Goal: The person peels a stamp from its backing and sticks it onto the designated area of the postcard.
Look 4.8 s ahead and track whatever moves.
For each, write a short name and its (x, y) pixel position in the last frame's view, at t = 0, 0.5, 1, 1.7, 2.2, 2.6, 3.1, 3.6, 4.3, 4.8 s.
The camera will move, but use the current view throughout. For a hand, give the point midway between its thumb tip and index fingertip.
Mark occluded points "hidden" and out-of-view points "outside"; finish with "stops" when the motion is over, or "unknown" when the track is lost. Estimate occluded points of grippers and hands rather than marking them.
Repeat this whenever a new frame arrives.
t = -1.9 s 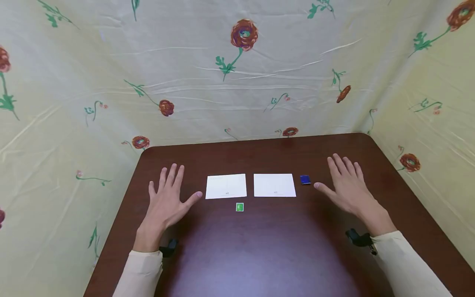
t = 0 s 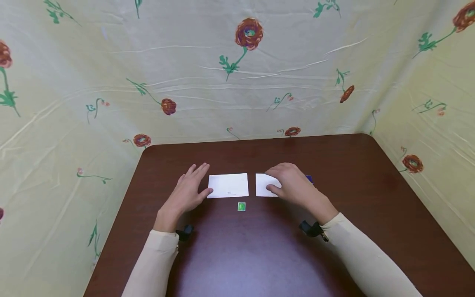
right hand: (259, 180) (248, 188) (240, 196) (237, 205) (238, 204) (237, 202) (236, 201) (235, 200) stops

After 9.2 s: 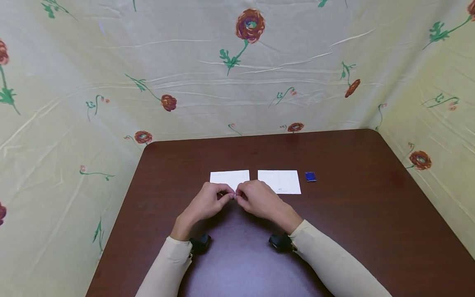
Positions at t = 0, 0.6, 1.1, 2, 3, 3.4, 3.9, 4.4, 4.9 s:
white stamp backing paper: hidden hidden (238, 195) (240, 210) (239, 216) stops
right hand: (230, 197) (232, 196) (236, 195) (238, 208) (239, 209) (235, 203) (233, 201) stops

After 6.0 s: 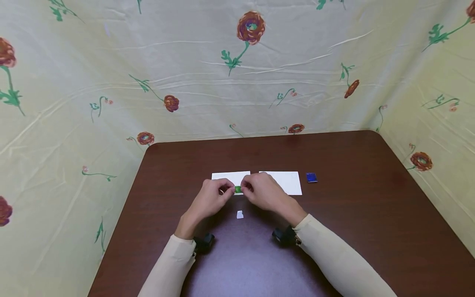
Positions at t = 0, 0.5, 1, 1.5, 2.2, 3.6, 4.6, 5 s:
green stamp: (238, 189) (240, 176) (242, 170) (244, 172) (246, 177) stops
left hand: (228, 190) (229, 177) (231, 170) (232, 172) (234, 177) stops
right hand: (236, 188) (238, 176) (240, 170) (241, 171) (243, 176) stops

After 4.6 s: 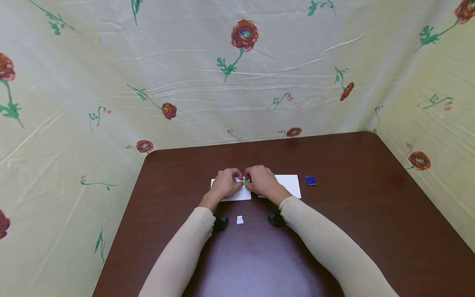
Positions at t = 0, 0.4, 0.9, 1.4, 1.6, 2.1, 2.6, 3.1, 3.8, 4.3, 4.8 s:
left hand: (235, 181) (235, 181) (235, 181) (233, 182) (232, 180) (237, 174) (245, 174) (252, 179) (256, 184) stops
right hand: (239, 180) (240, 180) (241, 181) (241, 181) (245, 177) (252, 171) (260, 166) (268, 165) (282, 165) (295, 167) (303, 171)

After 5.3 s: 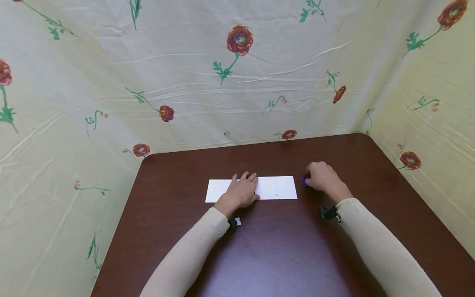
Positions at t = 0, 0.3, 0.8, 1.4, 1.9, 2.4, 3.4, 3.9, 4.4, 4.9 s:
blue stamp: (307, 181) (306, 181) (305, 181) (304, 182) (303, 181) (293, 183) (278, 200) (276, 198) stops
right hand: (298, 178) (298, 179) (298, 180) (299, 177) (297, 178) (287, 181) (274, 197) (272, 196) stops

